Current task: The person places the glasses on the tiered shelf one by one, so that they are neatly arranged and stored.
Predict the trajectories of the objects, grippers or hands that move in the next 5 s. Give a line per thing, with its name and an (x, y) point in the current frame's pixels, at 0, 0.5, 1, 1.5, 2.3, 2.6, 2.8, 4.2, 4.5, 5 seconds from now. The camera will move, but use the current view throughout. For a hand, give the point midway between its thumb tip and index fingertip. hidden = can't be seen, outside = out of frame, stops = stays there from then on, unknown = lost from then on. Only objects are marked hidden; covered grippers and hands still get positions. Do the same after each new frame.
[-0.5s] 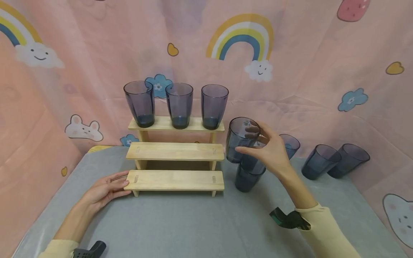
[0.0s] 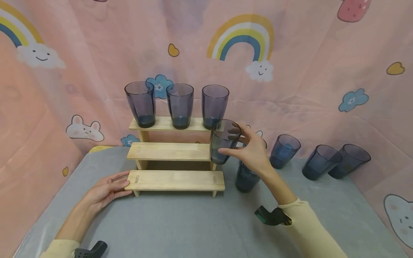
dark blue translucent glass: (224, 141) (201, 141) (179, 142) (154, 137) (137, 136) stops
right hand: (232, 136) (209, 136) (186, 136) (162, 130) (145, 129) (149, 128) (158, 124) (236, 149) (255, 153) (262, 166)

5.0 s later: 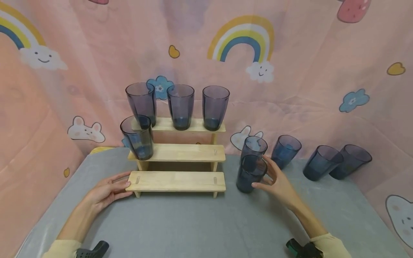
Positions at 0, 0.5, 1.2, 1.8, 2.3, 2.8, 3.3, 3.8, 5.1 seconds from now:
dark blue translucent glass: (251, 174) (251, 174) (250, 171) (240, 161) (221, 153) (205, 144) (188, 137) (180, 137) (179, 137)
right hand: (263, 167) (258, 171) (257, 167) (247, 157) (229, 151) (213, 140) (196, 134) (189, 133) (255, 130)

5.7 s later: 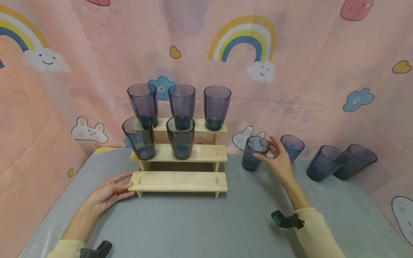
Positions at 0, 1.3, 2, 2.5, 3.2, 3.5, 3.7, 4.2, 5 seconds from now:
dark blue translucent glass: (255, 153) (256, 150) (244, 140) (230, 137) (217, 139) stops
right hand: (268, 144) (263, 145) (252, 137) (238, 134) (225, 134) (226, 134) (225, 134) (246, 134) (298, 132)

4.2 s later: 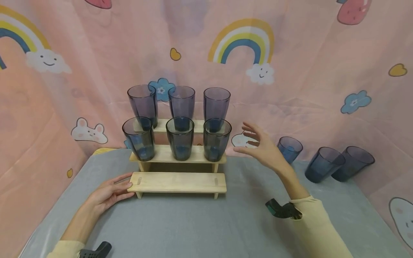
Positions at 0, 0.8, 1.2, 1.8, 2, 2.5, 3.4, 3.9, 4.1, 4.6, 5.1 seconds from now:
dark blue translucent glass: (288, 150) (288, 150) (288, 150) (286, 153) (286, 154) (284, 150) (255, 153) (237, 157) (228, 158) (196, 165) (168, 168)
right hand: (244, 135) (297, 134) (298, 149) (290, 153) (291, 153) (290, 150) (261, 153) (242, 157) (233, 158) (202, 165) (176, 170)

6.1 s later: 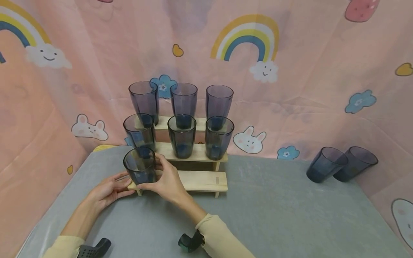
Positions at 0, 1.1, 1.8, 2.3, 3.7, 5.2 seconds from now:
dark blue translucent glass: (326, 165) (326, 165) (326, 165) (326, 165) (327, 165) (277, 159)
right hand: (150, 169) (186, 167) (259, 151) (317, 147) (337, 163) (284, 157)

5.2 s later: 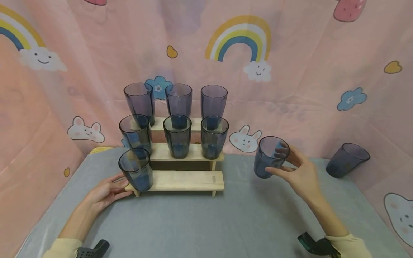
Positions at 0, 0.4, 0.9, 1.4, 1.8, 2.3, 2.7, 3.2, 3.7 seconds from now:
dark blue translucent glass: (270, 157) (249, 162) (223, 166) (194, 170) (178, 170) stops
right hand: (279, 155) (257, 159) (231, 163) (204, 168) (189, 167) (186, 165) (188, 165) (224, 158) (287, 143)

